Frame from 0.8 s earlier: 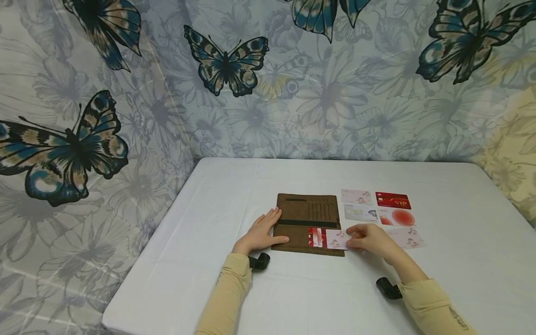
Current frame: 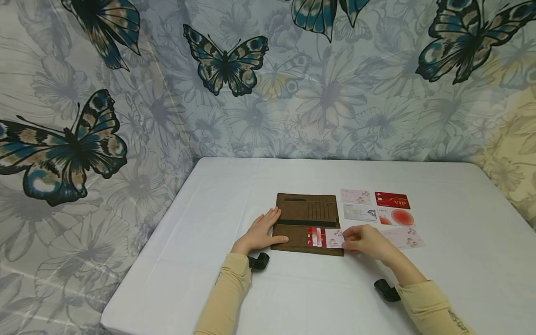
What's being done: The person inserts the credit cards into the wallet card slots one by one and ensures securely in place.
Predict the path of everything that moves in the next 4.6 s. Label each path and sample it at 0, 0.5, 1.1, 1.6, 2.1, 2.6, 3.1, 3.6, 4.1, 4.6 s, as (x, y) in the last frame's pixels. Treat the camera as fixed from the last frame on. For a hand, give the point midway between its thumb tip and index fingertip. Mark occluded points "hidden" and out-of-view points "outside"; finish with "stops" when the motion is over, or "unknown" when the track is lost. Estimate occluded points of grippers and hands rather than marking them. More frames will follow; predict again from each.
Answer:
right hand: (350, 243) (346, 242) (342, 245) (339, 247) (337, 248) (337, 249) (336, 250) (339, 247) (365, 240) (402, 228)

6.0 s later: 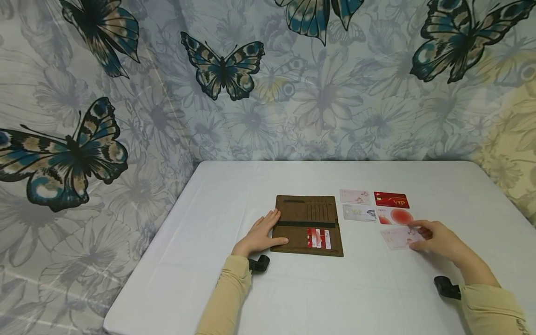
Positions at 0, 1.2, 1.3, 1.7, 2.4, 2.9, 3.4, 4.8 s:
pale pink floral card: (402, 238) (403, 240) (402, 240) (398, 240) (353, 221) (331, 207) (323, 207) (319, 211)
right hand: (418, 237) (416, 240) (416, 240) (412, 236) (370, 216) (347, 202) (340, 202) (327, 207)

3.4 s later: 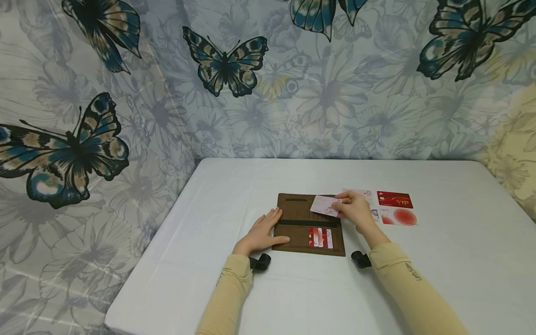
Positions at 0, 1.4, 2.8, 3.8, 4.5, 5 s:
pale pink floral card: (326, 207) (321, 210) (318, 211) (316, 211) (311, 211) (310, 211)
right hand: (343, 201) (330, 206) (336, 214) (330, 217) (321, 217) (318, 217)

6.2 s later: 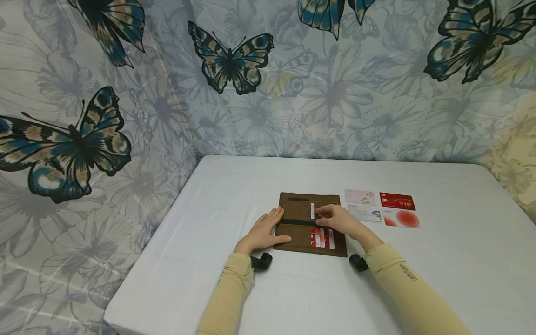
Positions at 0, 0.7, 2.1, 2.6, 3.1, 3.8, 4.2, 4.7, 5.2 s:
right hand: (323, 217) (351, 210) (380, 216) (381, 216) (379, 216) (381, 216) (382, 215) (383, 211) (380, 205)

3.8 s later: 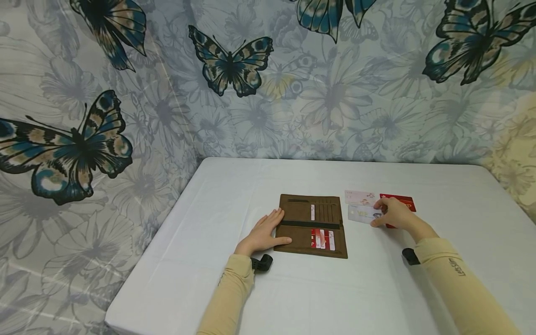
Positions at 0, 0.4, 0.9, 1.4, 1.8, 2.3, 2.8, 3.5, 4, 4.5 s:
white card with blue-grey print: (364, 215) (365, 215) (365, 213) (361, 210) (351, 206) (337, 207) (331, 207) (330, 212) stops
right hand: (381, 217) (382, 216) (383, 212) (380, 207) (371, 203) (356, 203) (351, 205) (350, 208) (349, 210) (346, 210)

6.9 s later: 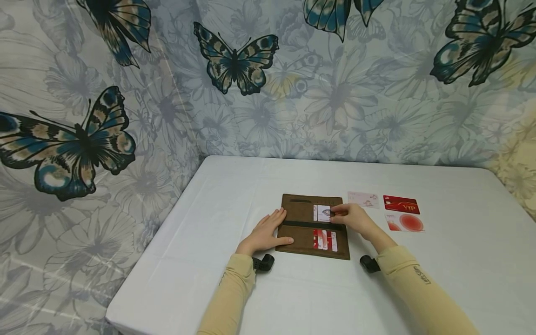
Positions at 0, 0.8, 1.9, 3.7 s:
right hand: (338, 216) (334, 217) (331, 218) (366, 212)

